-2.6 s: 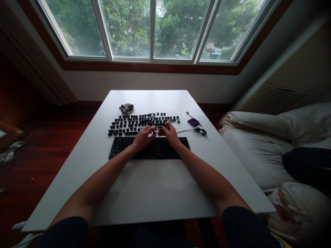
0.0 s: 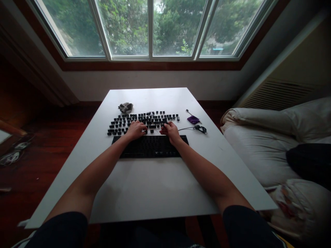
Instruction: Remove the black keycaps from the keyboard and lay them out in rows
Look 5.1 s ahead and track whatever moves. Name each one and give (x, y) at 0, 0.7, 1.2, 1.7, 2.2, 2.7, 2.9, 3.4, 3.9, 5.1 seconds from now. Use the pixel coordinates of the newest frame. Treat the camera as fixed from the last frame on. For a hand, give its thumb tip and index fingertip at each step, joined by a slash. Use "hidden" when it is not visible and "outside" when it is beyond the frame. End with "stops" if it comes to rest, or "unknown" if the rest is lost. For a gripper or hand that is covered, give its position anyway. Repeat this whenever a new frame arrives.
wire keycap puller: (164, 125) (160, 127) (156, 140) (153, 144) (160, 144) (163, 129) (162, 123) (162, 122) (164, 122) (170, 123)
black keycap: hidden hidden hidden hidden (155, 153) (155, 136) (154, 129) (154, 127) (156, 127) (157, 128)
left hand: (145, 132)/(147, 131) (151, 139)/(151, 139) (152, 155)/(153, 148) (152, 155)/(153, 148) (153, 157)/(153, 148) (154, 142)/(154, 136) (153, 133)/(155, 129) (152, 128)/(156, 128) (156, 131)/(160, 126) (159, 131)/(158, 129)
right hand: (163, 123)/(167, 125) (158, 127)/(160, 129) (157, 144)/(158, 142) (156, 151)/(155, 151) (160, 146)/(160, 145) (162, 130)/(164, 129) (161, 124)/(164, 124) (161, 123)/(164, 123) (163, 122)/(167, 123) (168, 121)/(171, 122)

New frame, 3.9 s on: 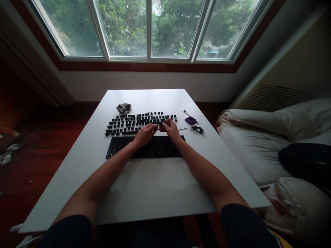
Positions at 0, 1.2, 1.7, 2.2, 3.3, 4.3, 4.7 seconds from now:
wire keycap puller: (162, 123) (169, 124) (170, 124) (170, 123) (170, 123) (158, 144) (165, 143)
left hand: (155, 132)/(158, 127) (158, 131)/(157, 129) (158, 133)/(158, 130) (156, 132)/(158, 128) (155, 131)/(157, 129) (155, 146)/(156, 142) (154, 146)/(156, 142)
right hand: (162, 122)/(165, 124) (167, 122)/(170, 123) (168, 121)/(171, 123) (168, 121)/(172, 123) (168, 121)/(172, 123) (160, 151)/(159, 150) (164, 147)/(164, 145)

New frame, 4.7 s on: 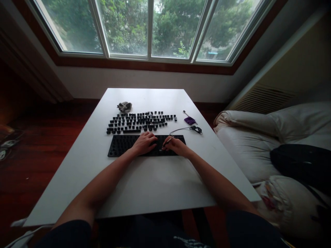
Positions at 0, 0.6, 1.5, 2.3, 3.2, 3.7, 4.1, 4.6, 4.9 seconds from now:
wire keycap puller: (167, 142) (168, 130) (165, 133) (167, 136) (171, 132) (172, 132) (172, 132) (169, 134) (167, 138)
black keycap: (161, 150) (158, 135) (156, 136) (160, 138) (156, 131) (159, 128) stops
left hand: (156, 145)/(158, 141) (159, 139)/(160, 135) (156, 138)/(159, 134) (159, 143)/(164, 141) (157, 134)/(159, 131) (160, 130)/(161, 129) (160, 131)/(161, 129) (159, 134)/(160, 133) (160, 142)/(161, 137)
right hand: (166, 145)/(166, 144) (166, 133)/(168, 131) (164, 134)/(166, 133) (166, 134)/(169, 134) (169, 132)/(173, 133) (171, 131)/(174, 132) (171, 131)/(174, 132) (169, 132)/(170, 133) (166, 141)/(167, 141)

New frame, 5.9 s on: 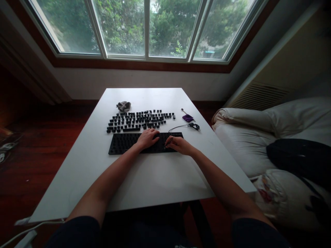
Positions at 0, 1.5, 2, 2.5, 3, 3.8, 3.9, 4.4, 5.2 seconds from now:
wire keycap puller: (169, 141) (172, 131) (166, 126) (168, 126) (169, 126) (178, 124) (179, 124) (183, 124) (182, 124)
black keycap: (165, 147) (165, 135) (159, 132) (160, 132) (161, 133) (158, 129) (160, 127) (164, 124) (163, 125)
left hand: (159, 138)/(160, 134) (158, 136)/(160, 133) (161, 134)/(159, 131) (160, 134)/(160, 130) (161, 136)/(163, 132) (159, 131)/(160, 128) (161, 130)/(161, 127) (164, 127)/(166, 126) (163, 128)/(164, 126)
right hand: (168, 146)/(167, 144) (168, 134)/(171, 132) (161, 129)/(164, 130) (164, 128)/(166, 129) (165, 128)/(168, 130) (174, 124)/(176, 126) (176, 124)/(177, 126) (180, 123)/(181, 125) (179, 124)/(180, 125)

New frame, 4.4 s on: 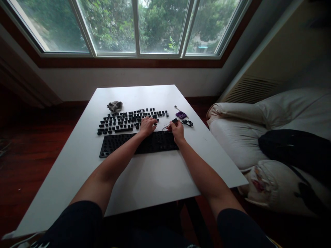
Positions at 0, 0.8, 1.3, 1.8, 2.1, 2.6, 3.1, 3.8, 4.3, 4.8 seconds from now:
wire keycap puller: (174, 122) (174, 122) (173, 122) (173, 120) (173, 123) (170, 125) (168, 127) (173, 124) stops
black keycap: hidden hidden hidden hidden hidden hidden hidden (157, 130) (158, 122) (158, 123)
left hand: (156, 126)/(157, 124) (155, 127)/(156, 125) (155, 126)/(156, 125) (155, 127)/(156, 125) (158, 139)/(159, 138) (162, 150)/(161, 147) (161, 150)/(161, 147) (160, 132)/(159, 131) (159, 124)/(159, 123) (160, 124)/(159, 122)
right hand: (171, 121)/(173, 123) (170, 122)/(172, 123) (170, 122)/(171, 123) (169, 122)/(171, 122) (171, 123)/(173, 121) (166, 124)/(167, 126) (163, 126)/(164, 128) (171, 121)/(171, 123) stops

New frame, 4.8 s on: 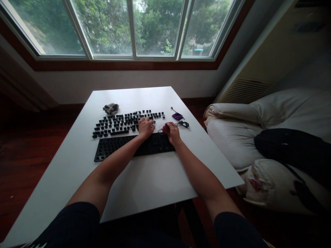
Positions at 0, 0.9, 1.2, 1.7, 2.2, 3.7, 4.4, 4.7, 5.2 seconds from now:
black keycap: hidden hidden hidden (161, 147) (155, 125) (157, 125) stops
left hand: (155, 126)/(155, 124) (162, 151)/(161, 149) (162, 151)/(161, 149) (163, 148)/(163, 146) (157, 125)/(157, 124) (158, 126)/(159, 125) (158, 126)/(159, 125) (159, 126)/(160, 125) (169, 151)/(166, 149)
right hand: (167, 123)/(167, 125) (167, 123)/(167, 125) (166, 123)/(167, 125) (166, 123)/(167, 125) (174, 122)/(175, 122) stops

